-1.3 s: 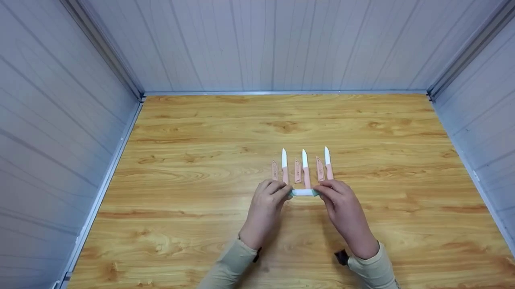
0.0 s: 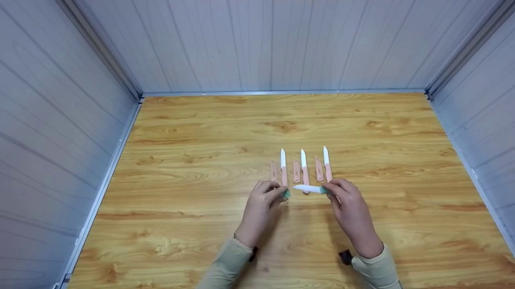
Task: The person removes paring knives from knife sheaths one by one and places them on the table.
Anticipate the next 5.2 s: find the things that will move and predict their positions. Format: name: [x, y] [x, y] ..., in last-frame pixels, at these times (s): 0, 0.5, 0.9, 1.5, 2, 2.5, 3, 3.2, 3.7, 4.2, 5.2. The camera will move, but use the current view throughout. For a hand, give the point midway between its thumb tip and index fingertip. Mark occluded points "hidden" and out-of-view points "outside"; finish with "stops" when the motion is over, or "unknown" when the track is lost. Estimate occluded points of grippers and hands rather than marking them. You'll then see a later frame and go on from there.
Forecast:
green-handled paring knife: [320, 189] [320, 192] [319, 195] [320, 199] [321, 200] [324, 198] [336, 195] [340, 194] [348, 190] [353, 183] [356, 174]
green knife sheath: [282, 194] [285, 194] [283, 198] [287, 195] [295, 196] [304, 195] [317, 195] [322, 192] [332, 187] [337, 179] [343, 168]
left hand: [285, 191] [288, 191] [286, 195] [291, 194] [293, 192] [301, 185] [315, 186] [319, 183] [328, 178] [334, 170] [339, 160]
right hand: [322, 188] [319, 193] [317, 196] [314, 197] [316, 196] [319, 192] [331, 188] [335, 186] [343, 182] [349, 176] [351, 168]

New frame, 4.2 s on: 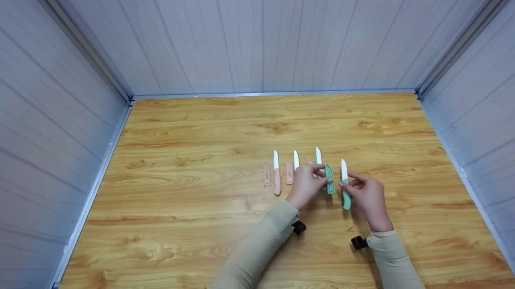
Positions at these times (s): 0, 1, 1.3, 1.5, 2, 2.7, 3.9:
green-handled paring knife: [345, 184] [349, 174] [347, 172] stops
green knife sheath: [330, 180] [336, 169] stops
left hand: [326, 171] [332, 161] stops
right hand: [341, 177] [343, 168] [344, 167] stops

